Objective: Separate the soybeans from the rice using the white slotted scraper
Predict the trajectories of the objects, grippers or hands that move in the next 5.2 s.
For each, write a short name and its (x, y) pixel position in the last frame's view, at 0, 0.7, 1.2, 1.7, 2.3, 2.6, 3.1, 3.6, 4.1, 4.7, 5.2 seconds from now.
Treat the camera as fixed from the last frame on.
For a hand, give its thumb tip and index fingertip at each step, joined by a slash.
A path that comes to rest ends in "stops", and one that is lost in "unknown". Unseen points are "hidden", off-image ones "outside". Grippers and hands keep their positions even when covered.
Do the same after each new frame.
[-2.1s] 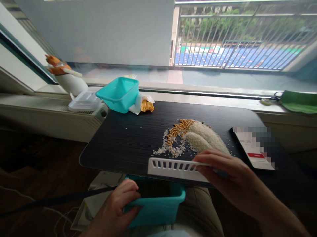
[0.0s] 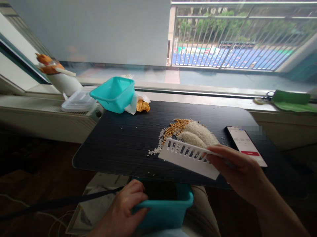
white slotted scraper: (190, 157) (195, 151) (196, 156) (199, 160) (180, 178) (183, 168) (203, 150) (200, 151) (201, 155) (199, 175) (199, 180)
left hand: (143, 203)/(147, 210) (147, 200)/(150, 208) (147, 201)/(151, 209) (147, 201)/(151, 210) (147, 202)/(153, 208) (147, 201)/(151, 210) stops
right hand: (207, 157)/(201, 157) (211, 150)/(206, 147) (212, 154)/(208, 152) (215, 158)/(210, 156) (198, 175)/(192, 177) (199, 163)/(195, 160) (219, 149)/(218, 145) (215, 150)/(211, 146) (217, 155)/(213, 153) (219, 171)/(212, 168) (218, 176)/(211, 174)

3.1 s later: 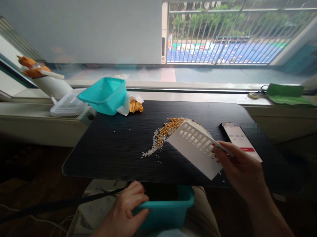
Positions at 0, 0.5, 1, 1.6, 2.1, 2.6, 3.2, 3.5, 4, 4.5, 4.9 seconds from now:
white slotted scraper: (197, 149) (194, 151) (195, 155) (193, 176) (193, 181) (160, 162) (200, 154) (191, 150) (190, 148) (194, 151) (177, 156)
teal plastic tub: (163, 205) (163, 206) (163, 205) (163, 205) (163, 205) (162, 206) (163, 206) (163, 206) (163, 206) (163, 205) (153, 205)
left hand: (144, 203)/(148, 212) (144, 204)/(148, 212) (144, 204)/(148, 212) (144, 204)/(148, 212) (144, 204)/(148, 213) (143, 205)/(148, 212) (144, 202)/(148, 212) (144, 203)/(148, 212) (143, 204)/(147, 212) (143, 204)/(148, 212) (135, 206)/(139, 214)
right hand: (213, 148)/(212, 143) (209, 149)/(205, 145) (211, 154)/(206, 152) (212, 171)/(206, 168) (212, 176)/(205, 174) (174, 160)/(170, 160) (216, 153)/(214, 151) (207, 148)/(204, 146) (205, 145)/(202, 142) (209, 145)/(206, 142) (191, 152)/(188, 151)

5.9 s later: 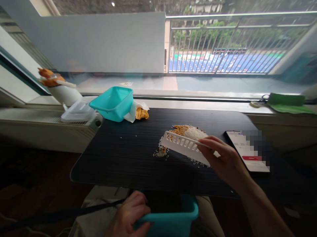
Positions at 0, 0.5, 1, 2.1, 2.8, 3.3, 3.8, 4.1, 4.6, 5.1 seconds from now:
white slotted scraper: (186, 147) (191, 153) (192, 155) (192, 158) (193, 160) (193, 162) (183, 177) (198, 153) (198, 153) (194, 152)
right hand: (200, 148)/(195, 146) (206, 156)/(202, 153) (209, 158)/(204, 155) (204, 147)/(201, 148) (205, 147)/(202, 148) (204, 148)/(201, 150) (191, 162)/(188, 164) (211, 145)/(208, 145) (208, 141)/(206, 143) (206, 140)/(204, 142)

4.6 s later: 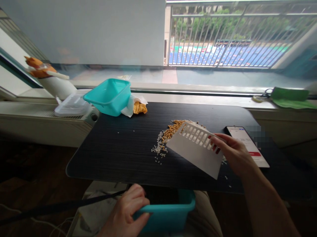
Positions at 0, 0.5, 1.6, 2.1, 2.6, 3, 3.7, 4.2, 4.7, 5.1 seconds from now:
white slotted scraper: (197, 148) (193, 148) (190, 148) (189, 149) (187, 153) (196, 167) (180, 166) (203, 139) (199, 143) (197, 149)
teal plastic tub: (164, 209) (164, 209) (164, 209) (163, 208) (161, 208) (160, 208) (148, 208) (169, 209) stops
left hand: (144, 206)/(149, 215) (144, 207)/(149, 215) (144, 206)/(149, 215) (144, 207)/(149, 215) (141, 207)/(146, 216) (140, 206)/(144, 215) (131, 208)/(136, 218) (150, 209)/(153, 216) stops
right hand: (208, 136)/(206, 138) (206, 136)/(203, 138) (202, 136)/(199, 139) (200, 137)/(197, 139) (198, 139)/(195, 141) (206, 153)/(202, 153) (195, 154)/(192, 152) (218, 136)/(214, 135) (211, 143)/(207, 140) (213, 154)/(207, 150)

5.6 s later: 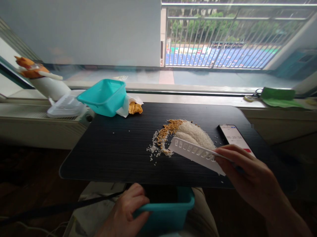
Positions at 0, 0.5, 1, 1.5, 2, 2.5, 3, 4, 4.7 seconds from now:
white slotted scraper: (197, 155) (199, 157) (195, 158) (195, 157) (197, 160) (197, 158) (195, 165) (206, 155) (198, 149)
right hand: (215, 159)/(210, 156) (217, 162)/(212, 159) (214, 159)/(209, 156) (213, 158)/(208, 156) (217, 161)/(212, 160) (215, 159)/(211, 158) (213, 163)/(207, 163) (222, 153)/(219, 150) (214, 150)/(210, 147)

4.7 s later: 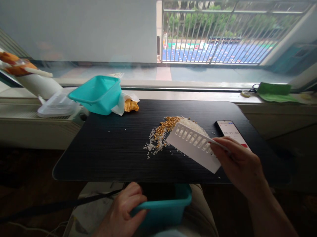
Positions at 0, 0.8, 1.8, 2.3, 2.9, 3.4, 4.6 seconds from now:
white slotted scraper: (195, 145) (193, 151) (184, 142) (183, 142) (187, 151) (170, 152) (176, 135)
teal plastic tub: (161, 205) (161, 205) (161, 205) (161, 205) (161, 205) (152, 204) (161, 204)
left hand: (144, 202)/(147, 211) (144, 203)/(147, 212) (143, 203)/(147, 211) (143, 203)/(147, 211) (143, 203)/(147, 211) (136, 202)/(139, 212) (143, 204)/(147, 211)
right hand: (212, 146)/(208, 144) (210, 151)/(206, 148) (196, 133)/(192, 135) (193, 131)/(190, 132) (197, 138)/(194, 139) (182, 142)/(178, 143) (188, 138)/(181, 136)

